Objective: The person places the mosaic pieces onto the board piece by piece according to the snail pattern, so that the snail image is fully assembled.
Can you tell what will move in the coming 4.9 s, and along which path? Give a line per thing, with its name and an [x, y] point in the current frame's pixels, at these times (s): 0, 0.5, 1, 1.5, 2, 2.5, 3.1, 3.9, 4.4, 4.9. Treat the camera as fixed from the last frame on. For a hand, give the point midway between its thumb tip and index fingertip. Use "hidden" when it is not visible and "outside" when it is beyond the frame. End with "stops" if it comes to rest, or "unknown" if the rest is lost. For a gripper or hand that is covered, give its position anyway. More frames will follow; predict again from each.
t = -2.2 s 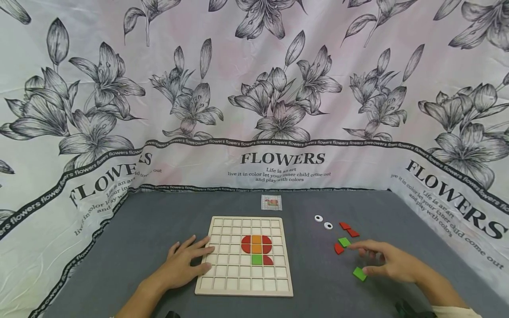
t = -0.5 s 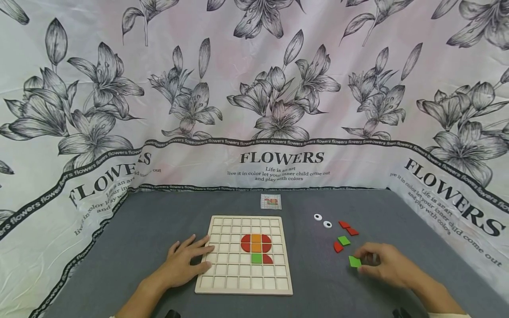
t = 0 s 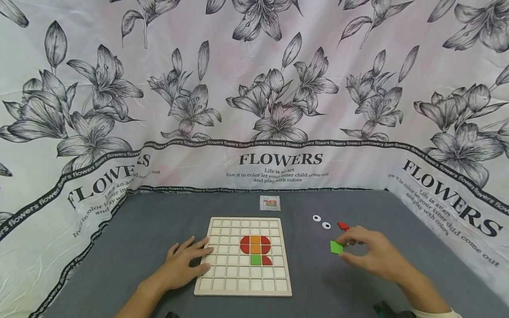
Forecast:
green square tile: [336, 247] [303, 238] [276, 239] [257, 243] [248, 251] [245, 258] stops
right hand: [340, 249] [307, 240] [280, 242] [262, 244] [253, 252] [249, 259] [249, 257] [282, 233] [313, 231] [333, 232]

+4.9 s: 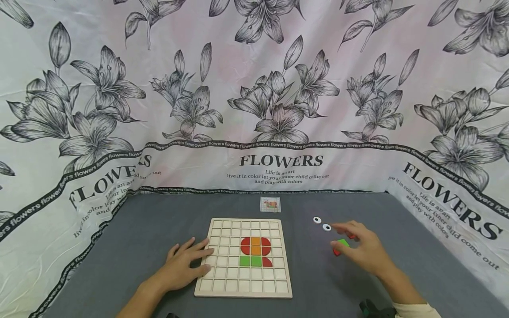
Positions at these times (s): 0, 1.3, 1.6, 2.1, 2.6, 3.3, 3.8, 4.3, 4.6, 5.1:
red quarter-circle tile: [336, 251] [337, 249] [336, 247] [324, 237] [308, 231] [271, 235] [249, 239] [235, 246] [235, 252] [234, 260]
right hand: [334, 234] [336, 250] [336, 247] [325, 240] [310, 233] [273, 238] [252, 240] [238, 245] [238, 251] [238, 258]

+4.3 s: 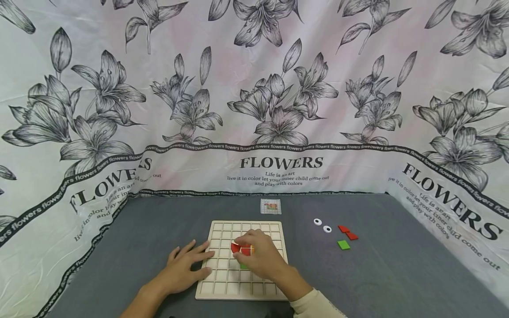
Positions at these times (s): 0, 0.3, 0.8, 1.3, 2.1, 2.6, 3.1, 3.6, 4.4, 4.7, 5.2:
red quarter-circle tile: [235, 248] [235, 254] [234, 262] stops
green square tile: [344, 245] [344, 245] [344, 245] [344, 245] [344, 245] [344, 245] [344, 245] [344, 245] [342, 243] [342, 236] [334, 228]
right hand: [238, 247] [238, 253] [238, 260] [238, 260] [263, 235] [294, 234] [324, 226] [342, 229] [344, 243] [342, 235] [336, 228]

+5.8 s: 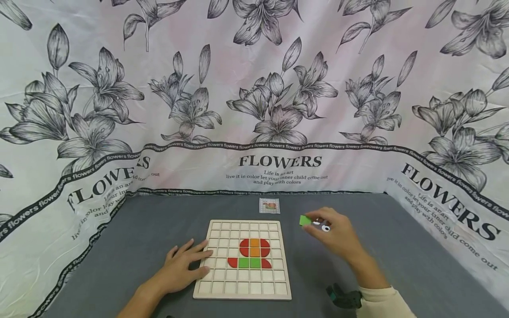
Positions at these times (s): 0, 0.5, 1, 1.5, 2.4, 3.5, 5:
green square tile: [305, 221] [284, 223] [263, 226] [247, 229] [234, 247] [233, 252] [233, 252]
right hand: [308, 222] [287, 224] [264, 226] [249, 230] [236, 246] [240, 237] [342, 206]

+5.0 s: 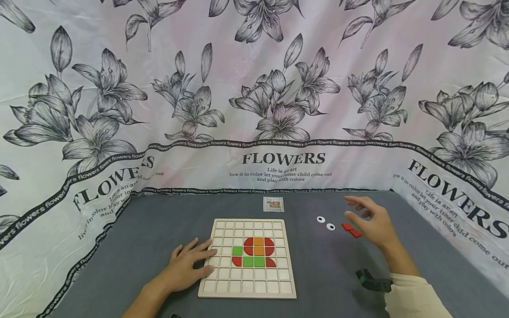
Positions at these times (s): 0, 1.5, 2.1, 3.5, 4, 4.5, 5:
red quarter-circle tile: [355, 233] [355, 233] [352, 227] [295, 209] [267, 213] [249, 223] [241, 232]
right hand: [347, 205] [354, 233] [352, 227] [292, 211] [265, 215] [247, 224] [240, 233]

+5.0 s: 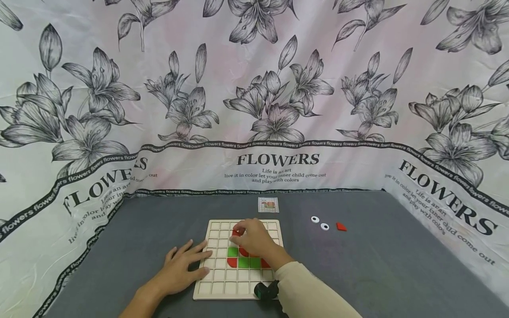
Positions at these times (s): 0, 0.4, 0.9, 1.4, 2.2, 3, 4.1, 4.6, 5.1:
red quarter-circle tile: [341, 227] [341, 227] [341, 227] [341, 227] [341, 227] hidden [339, 227] [338, 222] [327, 212]
right hand: [235, 234] [237, 233] [239, 235] [244, 228] [284, 202] [330, 204] [343, 224] [341, 222] [329, 212]

